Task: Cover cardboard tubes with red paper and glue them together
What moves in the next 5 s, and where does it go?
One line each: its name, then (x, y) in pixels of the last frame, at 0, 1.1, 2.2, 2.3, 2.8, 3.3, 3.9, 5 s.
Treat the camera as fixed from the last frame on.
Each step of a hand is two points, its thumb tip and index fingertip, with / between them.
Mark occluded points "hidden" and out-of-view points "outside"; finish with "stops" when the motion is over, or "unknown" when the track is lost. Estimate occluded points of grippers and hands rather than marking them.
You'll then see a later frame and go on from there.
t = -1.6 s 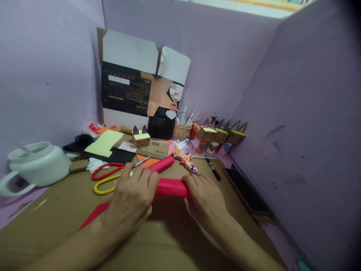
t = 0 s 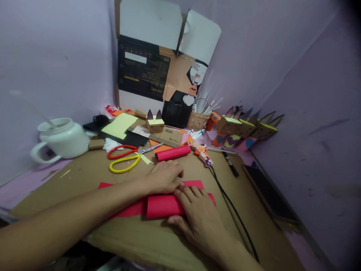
cardboard tube wrapped in red paper: (179, 205) (179, 209) (176, 209) (177, 209) (176, 212) (175, 212) (180, 212) (178, 176)
red paper strip: (138, 206) (137, 208) (141, 195) (139, 195) (137, 193) (138, 195) (139, 194) (102, 190)
left hand: (180, 182)/(180, 178) (179, 182)/(180, 180) (186, 239)/(187, 201) (193, 246)/(194, 202) (166, 222)/(164, 195) (83, 156)/(63, 127) (166, 220)/(178, 201) (155, 172)/(157, 161)
right hand: (164, 220)/(171, 193) (156, 237)/(162, 201) (174, 220)/(174, 200) (178, 215)/(175, 197) (179, 228)/(183, 197) (180, 227)/(183, 197) (181, 226)/(186, 204) (231, 193)/(228, 172)

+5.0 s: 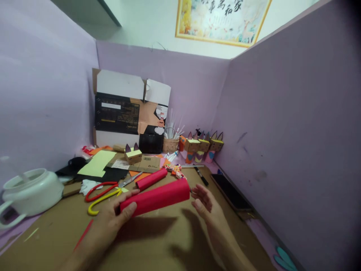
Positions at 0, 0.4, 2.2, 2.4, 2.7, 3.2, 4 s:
cardboard tube wrapped in red paper: (156, 199) hidden (169, 202) (175, 194) (167, 193) (162, 203) (167, 198)
red paper strip: (86, 232) (151, 202) (141, 217) (136, 217) (123, 220) (132, 210) (135, 199)
left hand: (135, 200)/(138, 190) (131, 184)/(155, 195) (140, 182)/(150, 185) (136, 181)/(147, 185) unknown
right hand: (194, 199)/(194, 184) (175, 205)/(160, 174) (175, 180)/(174, 179) (181, 177)/(181, 180) (177, 175)/(177, 176) (174, 184)/(174, 182) (176, 186)/(179, 185)

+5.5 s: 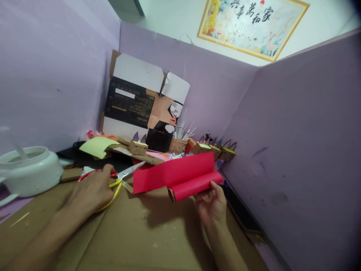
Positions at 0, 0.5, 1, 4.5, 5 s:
cardboard tube wrapped in red paper: (196, 186) (199, 186) (192, 197) (200, 191) (195, 194)
red paper strip: (172, 172) (176, 171) (173, 183) (164, 184) (161, 185)
scissors with red and yellow handles: (118, 178) (124, 171) (133, 160) (146, 219) (146, 218)
right hand: (210, 181)/(209, 179) (214, 181)/(214, 179) (210, 189)/(209, 184) (205, 190)/(204, 182) (199, 195)/(196, 187)

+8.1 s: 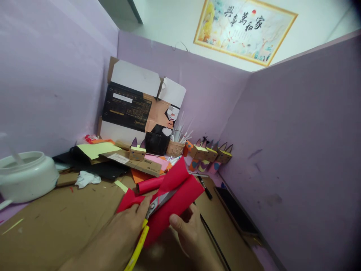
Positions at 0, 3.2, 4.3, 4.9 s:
cardboard tube wrapped in red paper: (174, 209) (189, 194) (171, 196) (170, 234)
red paper strip: (166, 184) (161, 226) stops
scissors with red and yellow handles: (148, 215) (100, 194) stops
left hand: (141, 224)/(152, 195) (153, 208)/(152, 185) (159, 190)/(155, 172) (159, 202)/(159, 195)
right hand: (171, 218)/(168, 200) (198, 191)/(192, 182) (176, 207)/(179, 192) (176, 212)/(157, 221)

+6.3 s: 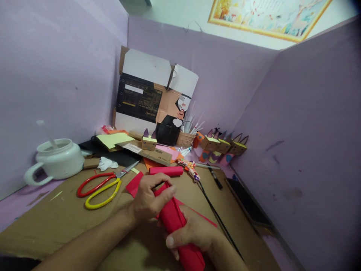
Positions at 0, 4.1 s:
cardboard tube wrapped in red paper: (177, 225) (203, 181)
scissors with red and yellow handles: (117, 177) (157, 209)
left hand: (175, 189)/(172, 189) (134, 215)/(154, 201)
right hand: (167, 250)/(159, 227) (200, 189)/(196, 179)

